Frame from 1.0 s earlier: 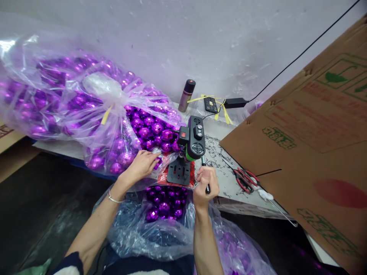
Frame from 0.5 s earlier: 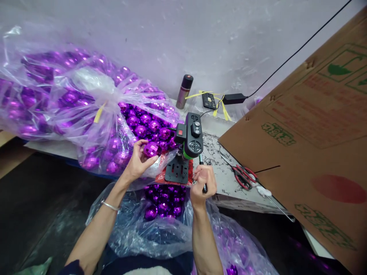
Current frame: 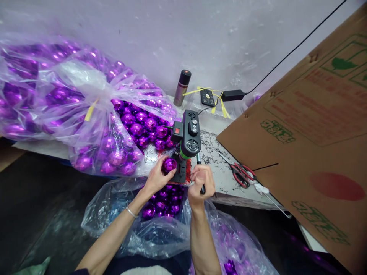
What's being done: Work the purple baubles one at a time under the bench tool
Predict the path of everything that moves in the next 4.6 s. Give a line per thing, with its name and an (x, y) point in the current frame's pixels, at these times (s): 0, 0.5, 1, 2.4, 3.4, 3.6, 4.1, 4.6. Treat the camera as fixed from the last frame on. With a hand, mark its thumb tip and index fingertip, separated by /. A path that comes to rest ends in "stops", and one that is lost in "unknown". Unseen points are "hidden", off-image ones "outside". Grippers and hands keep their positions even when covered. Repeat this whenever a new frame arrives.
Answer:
purple bauble: (169, 165) (175, 166) (175, 164) (178, 164) hidden hidden hidden hidden
purple bauble: hidden hidden hidden hidden hidden (166, 141) (168, 163) (176, 165)
black-handled drill press lever: (201, 182) (201, 182) (201, 182) (196, 183) (200, 182) (200, 182) (208, 176) (207, 179)
left hand: (174, 169)/(169, 157) (177, 173)/(175, 159) (177, 171)/(174, 158) (181, 170)/(177, 157) (167, 147)/(174, 144) (164, 148)/(170, 137) (169, 165)/(167, 157) (179, 171)/(176, 159)
right hand: (199, 172)/(190, 182) (199, 173)/(190, 182) (199, 173)/(190, 182) (197, 181)/(186, 184) (201, 172)/(190, 181) (200, 172)/(189, 180) (208, 163)/(197, 177) (205, 165)/(194, 178)

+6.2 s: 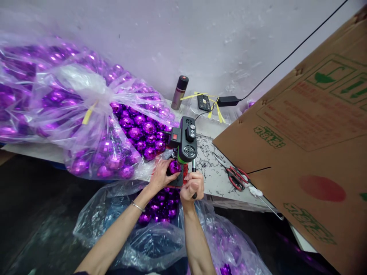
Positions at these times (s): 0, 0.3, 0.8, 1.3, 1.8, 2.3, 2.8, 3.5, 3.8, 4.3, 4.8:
purple bauble: (175, 167) (175, 166) (172, 182) hidden hidden hidden hidden hidden hidden hidden hidden
purple bauble: (150, 153) (150, 153) (150, 153) (148, 153) (165, 164) (173, 168) (176, 166) (175, 167) (176, 167) (172, 173) (171, 184)
black-handled drill press lever: (194, 186) (194, 186) (204, 183) (200, 185) (206, 181) (203, 184) (201, 186) (194, 188) (194, 188) (204, 182) (198, 185)
left hand: (178, 172)/(175, 160) (178, 172)/(175, 160) (172, 186)/(169, 169) (158, 153)/(155, 142) (170, 166)/(164, 155) (176, 174)/(172, 161) (178, 174)/(174, 160) (178, 174)/(174, 161) (178, 173)/(174, 160) (175, 180)/(173, 167) (164, 148)/(160, 138)
right hand: (195, 183)/(185, 188) (193, 184)/(184, 188) (202, 170)/(193, 182) (199, 175)/(189, 185) (204, 168)/(194, 181) (202, 172)/(192, 180) (198, 176)/(189, 184) (194, 183)/(184, 188) (195, 184)/(185, 188) (202, 172)/(192, 181) (196, 176)/(187, 185)

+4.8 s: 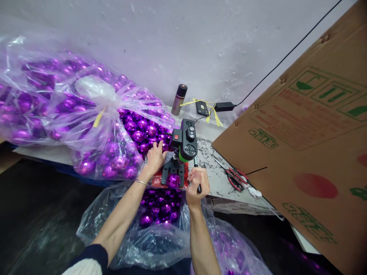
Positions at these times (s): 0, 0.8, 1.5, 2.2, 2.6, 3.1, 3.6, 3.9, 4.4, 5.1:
purple bauble: hidden (166, 167) (175, 168) (176, 169) (176, 169) (176, 169) (169, 183) hidden hidden hidden
purple bauble: hidden hidden hidden hidden hidden hidden hidden hidden (164, 143) (164, 159)
black-handled drill press lever: (198, 182) (199, 182) (199, 182) (196, 184) (195, 185) (190, 186) (201, 182) (199, 182) (198, 182) (205, 177)
left hand: (166, 150)/(162, 141) (170, 171)/(165, 160) (176, 174)/(173, 161) (179, 175)/(175, 162) (179, 175)/(176, 162) (179, 175)/(176, 162) (173, 189)/(168, 170) (170, 146)/(171, 144) (170, 147)/(163, 136) (165, 155)/(165, 155)
right hand: (197, 173)/(189, 182) (197, 174)/(189, 181) (197, 174)/(189, 181) (196, 179)/(187, 184) (195, 180)/(186, 185) (193, 182)/(184, 187) (200, 171)/(191, 180) (197, 173)/(189, 182) (196, 174)/(188, 183) (203, 165)/(195, 178)

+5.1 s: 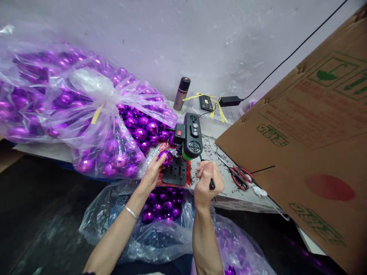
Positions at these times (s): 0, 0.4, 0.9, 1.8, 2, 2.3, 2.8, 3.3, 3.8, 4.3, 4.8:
purple bauble: (165, 157) (173, 165) (178, 166) (179, 166) (179, 166) (178, 167) hidden hidden hidden hidden hidden
purple bauble: hidden hidden hidden hidden hidden hidden hidden (161, 144) (171, 165) (177, 166) (178, 166)
black-handled drill press lever: (209, 178) (210, 178) (208, 180) (198, 185) (197, 184) (205, 181) (202, 183) (203, 182) (208, 179) (207, 180) (199, 184)
left hand: (166, 153)/(166, 153) (177, 169)/(170, 158) (183, 173)/(177, 160) (182, 173)/(177, 161) (181, 173)/(177, 161) (181, 174)/(177, 161) (158, 144)/(160, 137) (166, 150)/(159, 137) (176, 170)/(169, 158) (180, 172)/(176, 160) (180, 173)/(176, 161)
right hand: (207, 165)/(197, 179) (208, 165)/(198, 178) (205, 168)/(196, 180) (198, 181)/(189, 185) (197, 182)/(187, 186) (205, 172)/(194, 181) (201, 173)/(191, 183) (202, 172)/(192, 182) (206, 167)/(196, 179) (203, 169)/(194, 179) (199, 179)/(188, 185)

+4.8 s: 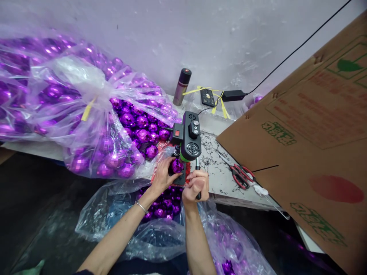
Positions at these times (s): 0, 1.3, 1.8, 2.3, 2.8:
purple bauble: (177, 165) (172, 181) hidden hidden hidden
purple bauble: (151, 152) (151, 152) (156, 151) (164, 162) (163, 167)
black-handled drill press lever: (198, 186) (201, 185) (201, 185) (207, 184) (206, 184)
left hand: (179, 171)/(175, 159) (163, 177)/(163, 165) (161, 157)/(157, 142) (163, 161)/(164, 159) (163, 166)/(165, 164)
right hand: (199, 181)/(187, 187) (201, 176)/(191, 186) (200, 176)/(190, 186) (204, 171)/(193, 181) (205, 173)/(193, 183)

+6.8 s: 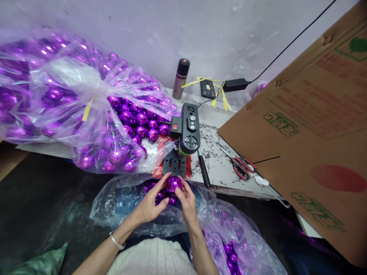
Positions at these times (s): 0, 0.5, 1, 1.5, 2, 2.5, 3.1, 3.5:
purple bauble: (174, 185) (165, 160) (173, 159) (175, 159) stops
black-handled drill press lever: (205, 173) (205, 173) (205, 173) (205, 173) (205, 173) (199, 180) (196, 180) (195, 181)
left hand: (168, 194)/(171, 174) (166, 157)/(165, 155) (179, 164)/(172, 153) (181, 166)/(176, 153) stops

